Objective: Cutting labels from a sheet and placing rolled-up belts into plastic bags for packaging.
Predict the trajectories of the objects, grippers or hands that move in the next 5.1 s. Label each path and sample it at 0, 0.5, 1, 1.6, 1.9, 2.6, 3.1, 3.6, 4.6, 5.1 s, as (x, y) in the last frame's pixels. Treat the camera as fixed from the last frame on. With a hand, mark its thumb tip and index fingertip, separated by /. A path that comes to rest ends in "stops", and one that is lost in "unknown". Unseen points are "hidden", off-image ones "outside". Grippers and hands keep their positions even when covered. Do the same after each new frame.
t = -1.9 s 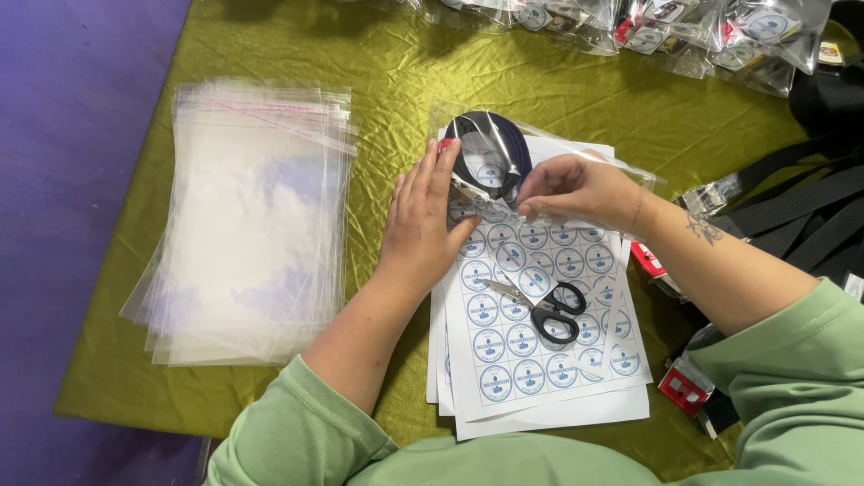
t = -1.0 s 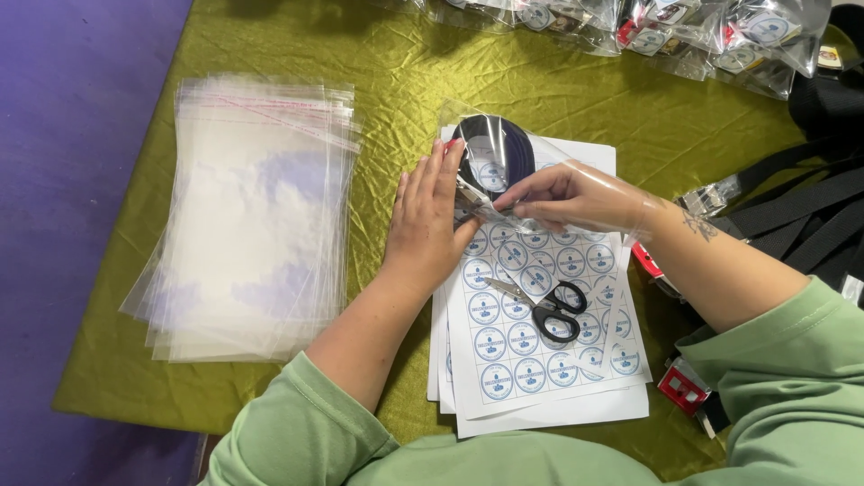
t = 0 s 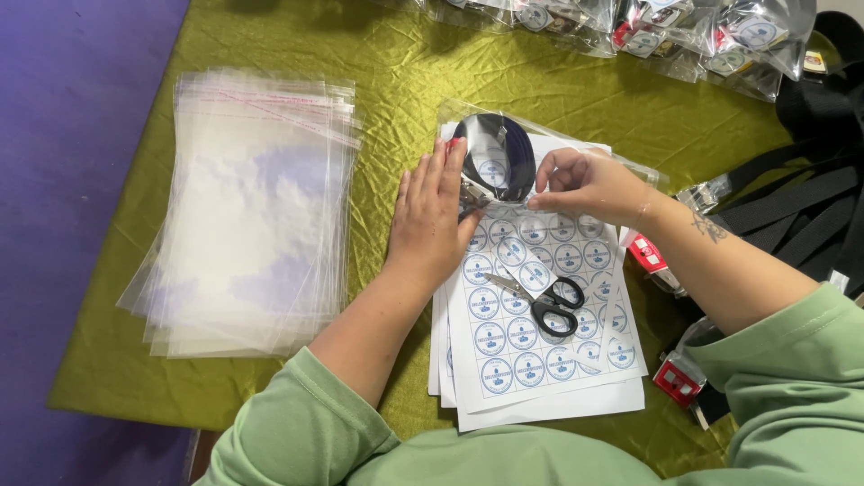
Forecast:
rolled black belt in a clear plastic bag: (494, 159) (493, 161) (494, 160) (492, 158) (494, 162) (504, 187) (545, 248) (544, 256) (548, 236) (550, 236)
left hand: (481, 214)/(462, 141) (479, 218)/(461, 141) (477, 219)/(461, 142) (479, 216)/(452, 145) (495, 219)/(457, 165) (458, 160)/(428, 130) (504, 186)/(503, 183) (504, 189)/(506, 193) (489, 184)/(490, 188) (487, 181)/(484, 183)
right hand: (535, 209)/(539, 196) (520, 210)/(532, 206) (517, 208)/(530, 203) (709, 142)/(707, 124) (581, 211)/(573, 216) (592, 146)/(585, 155) (647, 197)/(639, 208) (640, 210)/(627, 212) (633, 207)/(640, 198) (642, 206)/(659, 190)

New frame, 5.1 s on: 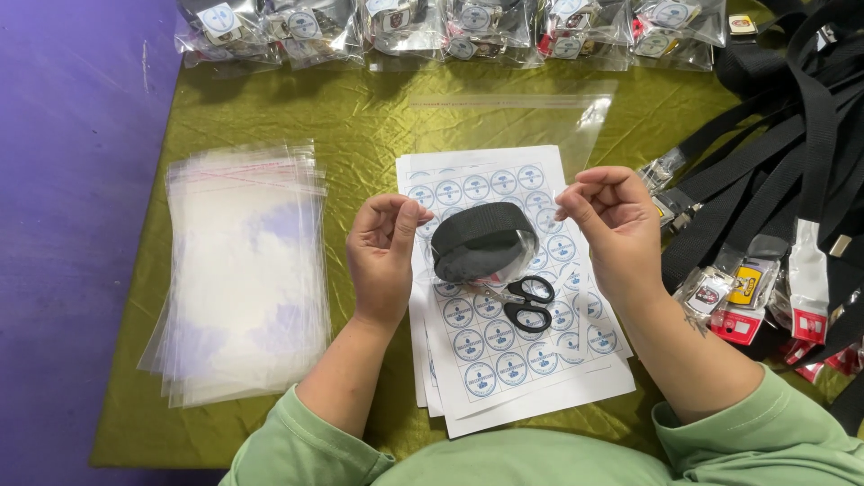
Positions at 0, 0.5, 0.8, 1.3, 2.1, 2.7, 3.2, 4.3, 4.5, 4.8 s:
rolled black belt in a clear plastic bag: (485, 240) (482, 241) (479, 245) (486, 243) (474, 223) (474, 231) (486, 215) (332, 109) (230, 34) (243, 68)
left hand: (412, 204)/(414, 206) (403, 205)/(409, 213) (401, 214)/(406, 226) (392, 198)/(424, 190) (417, 197)/(456, 199) (422, 206)/(455, 205) (441, 205)/(453, 213) (278, 116)/(293, 118) (161, 43)/(167, 12) (199, 75)/(202, 51)
right hand: (564, 197)/(579, 180) (563, 198)/(561, 183) (564, 197)/(553, 192) (573, 188)/(559, 194) (563, 194)/(532, 194) (519, 235)/(513, 215) (531, 216)/(520, 205) (522, 238)/(506, 212) (522, 237)/(505, 220) (517, 232)/(496, 222)

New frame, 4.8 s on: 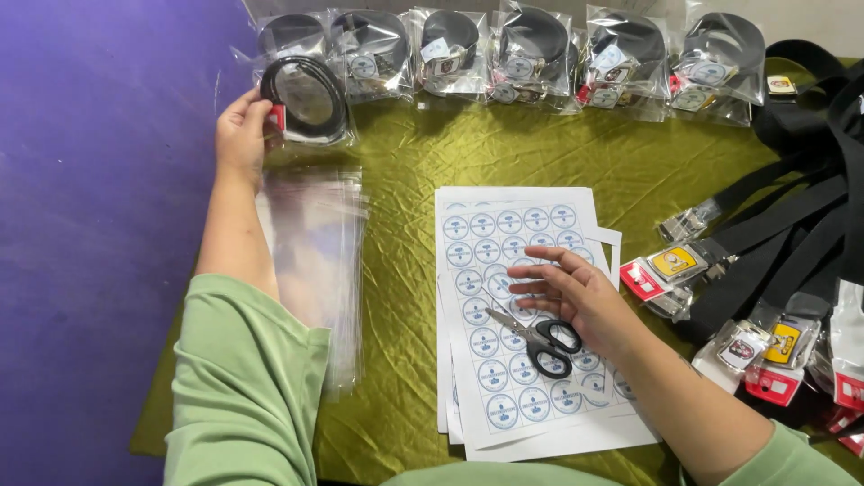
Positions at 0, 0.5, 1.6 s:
rolled black belt in a clear plastic bag: (305, 100) (311, 136) (305, 122)
left hand: (267, 105)/(273, 84) (282, 135)/(284, 135) (331, 117)/(303, 87)

